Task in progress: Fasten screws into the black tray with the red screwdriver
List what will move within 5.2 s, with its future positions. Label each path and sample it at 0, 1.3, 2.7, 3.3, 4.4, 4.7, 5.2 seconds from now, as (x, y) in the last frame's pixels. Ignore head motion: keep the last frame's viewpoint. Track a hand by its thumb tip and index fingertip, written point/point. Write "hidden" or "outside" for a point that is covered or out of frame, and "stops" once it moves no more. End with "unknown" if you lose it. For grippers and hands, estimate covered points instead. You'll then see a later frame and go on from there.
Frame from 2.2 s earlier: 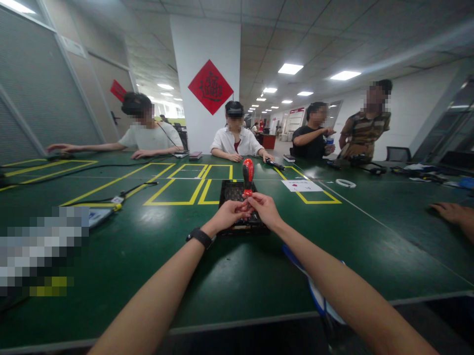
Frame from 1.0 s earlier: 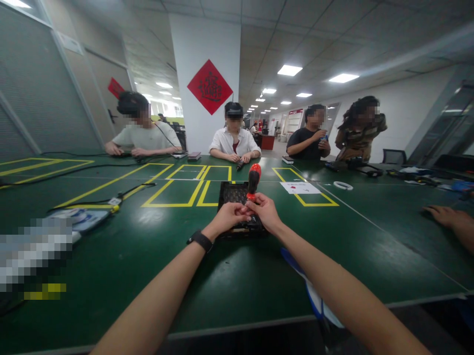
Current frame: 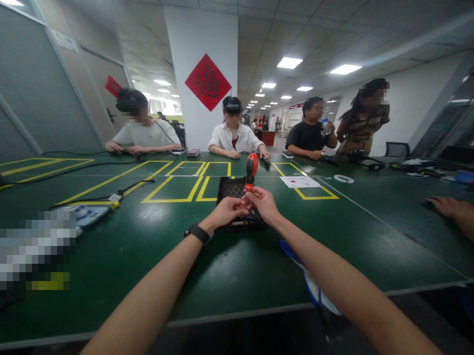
black tray: (241, 203) (241, 203) (241, 203) (241, 203) (239, 205) (260, 207) (299, 211)
red and black screwdriver: (251, 174) (253, 173) (250, 173) (252, 174) (214, 194) stops
left hand: (249, 214)/(249, 212) (249, 214)/(248, 210) (250, 214)/(248, 213) (248, 212)/(250, 212) (212, 202)/(209, 207) stops
right hand: (249, 195)/(245, 191) (247, 196)/(248, 194) (248, 195)/(247, 192) (248, 196)/(249, 194) (254, 200)/(257, 196) unknown

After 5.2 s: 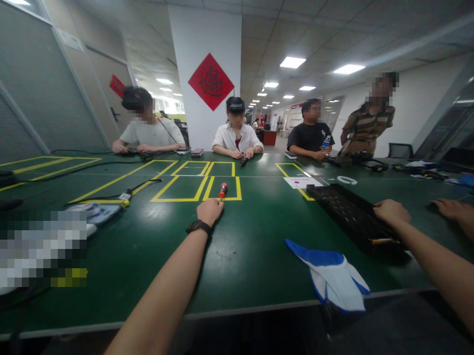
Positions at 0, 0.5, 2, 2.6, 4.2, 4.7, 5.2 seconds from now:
black tray: (306, 212) (350, 217) stops

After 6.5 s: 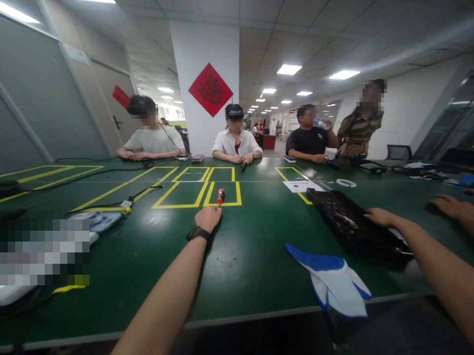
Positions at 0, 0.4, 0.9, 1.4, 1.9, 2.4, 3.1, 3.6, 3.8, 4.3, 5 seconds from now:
black tray: (354, 225) (292, 210) (243, 215) stops
red and black screwdriver: (220, 199) (220, 199) (222, 184) (267, 199) (271, 211) stops
small brass metal piece: (343, 218) (343, 218) (343, 218) (343, 218) (239, 210) (241, 209) (235, 236) stops
left hand: (220, 208)/(216, 215) (220, 207)/(216, 214) (222, 198)/(221, 206) (228, 202)/(224, 194) (222, 207)/(227, 198) (232, 211)/(231, 212) (223, 205)/(223, 199) stops
right hand: (365, 213)/(368, 219) (305, 201)/(308, 207) (249, 196)/(255, 195) (265, 200)/(271, 206) (238, 211)/(247, 208) (245, 213)/(245, 209) (243, 238)/(239, 234) stops

